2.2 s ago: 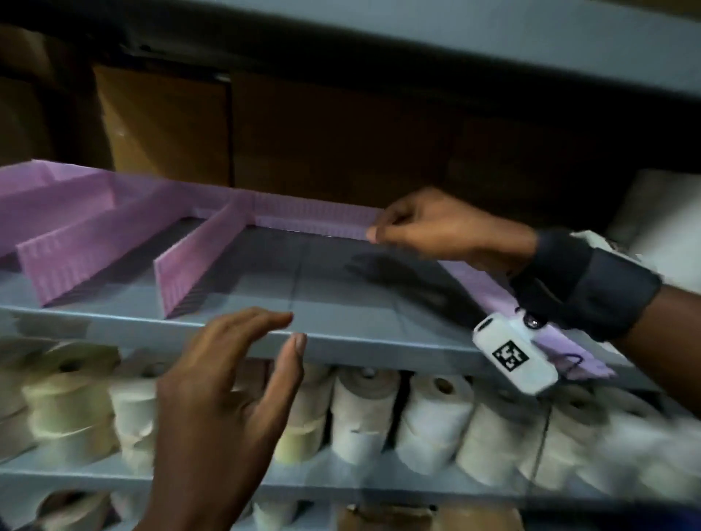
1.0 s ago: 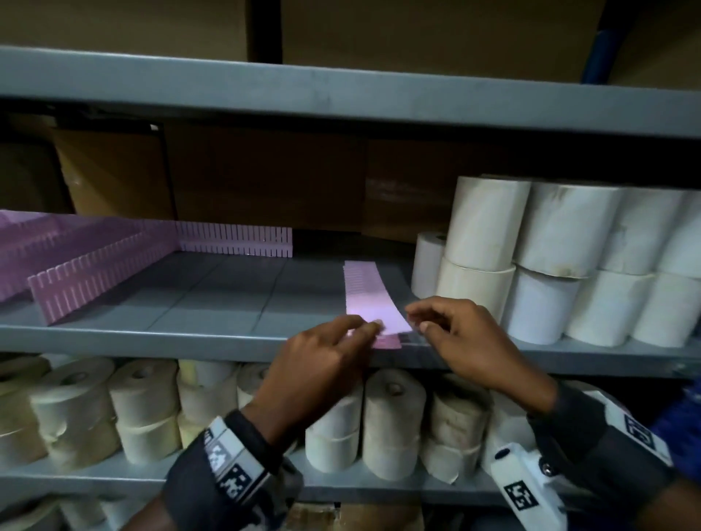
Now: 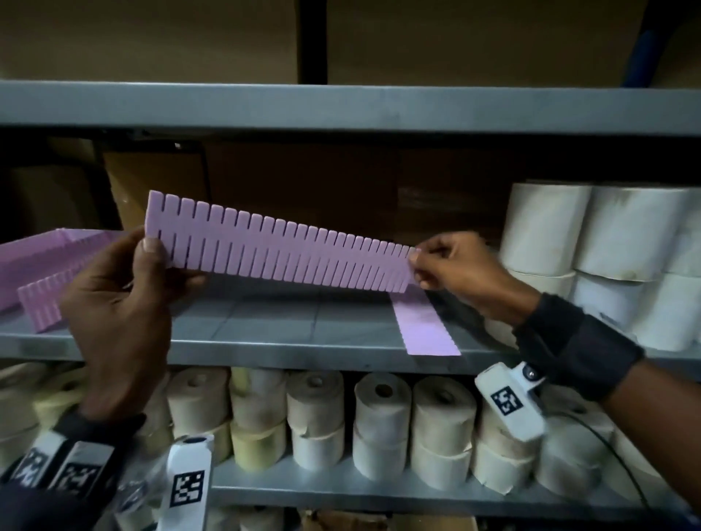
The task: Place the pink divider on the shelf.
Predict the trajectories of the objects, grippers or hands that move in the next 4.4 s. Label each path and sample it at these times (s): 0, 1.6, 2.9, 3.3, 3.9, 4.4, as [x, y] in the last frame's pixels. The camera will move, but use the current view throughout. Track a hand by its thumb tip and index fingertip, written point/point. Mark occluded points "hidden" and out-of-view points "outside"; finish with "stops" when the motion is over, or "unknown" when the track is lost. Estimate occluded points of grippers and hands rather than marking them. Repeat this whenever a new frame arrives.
pink slotted divider strip: [279, 250] [214, 248] hidden [241, 287] [241, 290] [234, 283]
left hand: [150, 241]/[157, 223] [156, 276]/[155, 262] unknown
right hand: [411, 257]/[412, 256] [262, 202]/[264, 205] unknown

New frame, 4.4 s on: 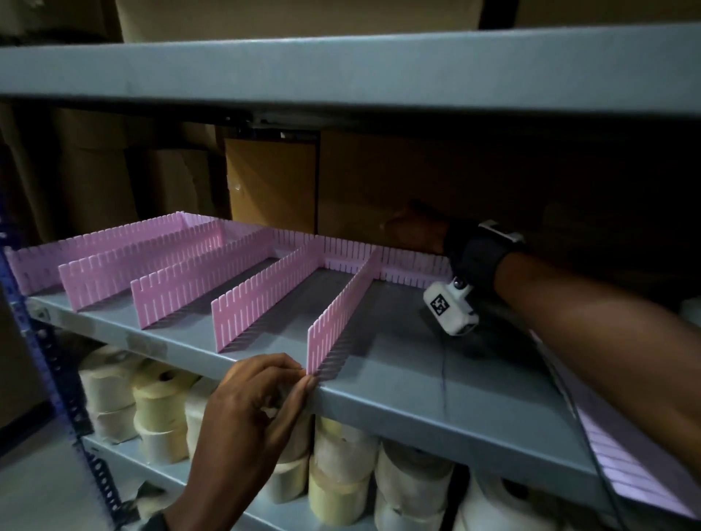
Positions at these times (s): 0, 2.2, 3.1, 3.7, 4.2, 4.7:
pink slotted divider strip: [619, 438] [423, 303] [417, 276] [417, 273] [419, 278] [421, 279]
left hand: [310, 386]/[309, 385] [322, 326]/[346, 308] [393, 337]/[405, 327] [396, 331]/[403, 319] [401, 340]/[402, 322] [408, 337]/[401, 325]
right hand: [384, 228]/[387, 226] [542, 283]/[539, 293] [457, 218]/[453, 218] [453, 216]/[448, 211] [452, 221]/[450, 216] [454, 221]/[450, 217]

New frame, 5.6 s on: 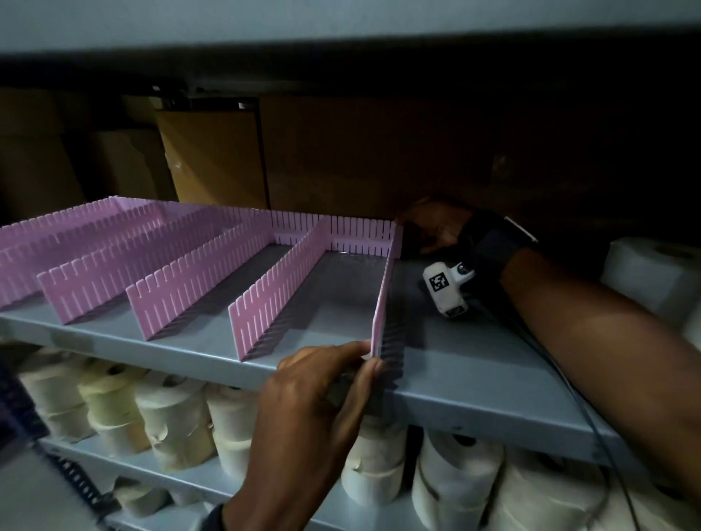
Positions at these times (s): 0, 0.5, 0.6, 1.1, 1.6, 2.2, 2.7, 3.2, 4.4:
left hand: [375, 367]/[378, 353] [377, 380]/[376, 381] [374, 379]/[372, 382] [362, 378]/[357, 365] outside outside outside outside outside
right hand: [395, 225]/[396, 224] [392, 225]/[395, 221] [392, 225]/[397, 220] [362, 188]/[369, 192] [56, 158]/[107, 163] [22, 182]/[38, 189] [91, 184]/[102, 186] [103, 198]/[111, 195] [107, 197]/[113, 195]

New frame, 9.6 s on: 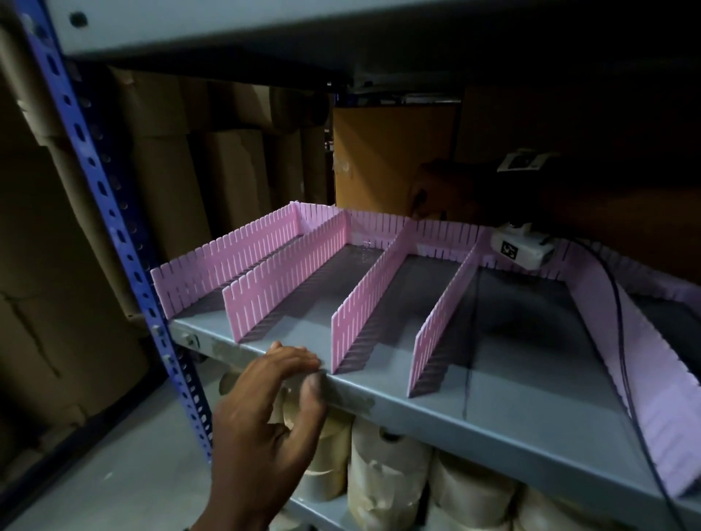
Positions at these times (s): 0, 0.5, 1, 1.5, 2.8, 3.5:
pink slotted divider strip: [445, 312] [445, 312] [445, 312] [445, 312] [479, 312] [474, 316]
left hand: [317, 377]/[322, 369] [338, 372]/[330, 383] [330, 382]/[327, 382] [420, 420]/[404, 392] [471, 414]/[455, 422] [467, 415]/[452, 419]
right hand: [415, 216]/[409, 212] [411, 220]/[409, 216] [441, 166]/[442, 138] [506, 206]/[507, 180] [497, 220]/[492, 224] [508, 210]/[505, 207]

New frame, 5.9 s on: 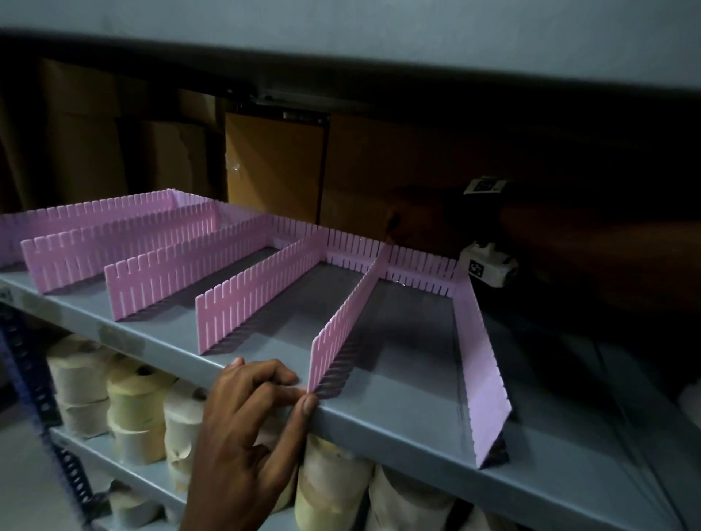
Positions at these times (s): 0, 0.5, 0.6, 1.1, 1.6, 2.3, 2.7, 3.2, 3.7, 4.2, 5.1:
left hand: [308, 404]/[307, 406] [308, 406]/[283, 373] [314, 408]/[276, 373] [499, 452]/[456, 423] [473, 462]/[449, 465] [468, 458]/[447, 468] [458, 485]/[445, 475] outside/[117, 514] outside outside outside

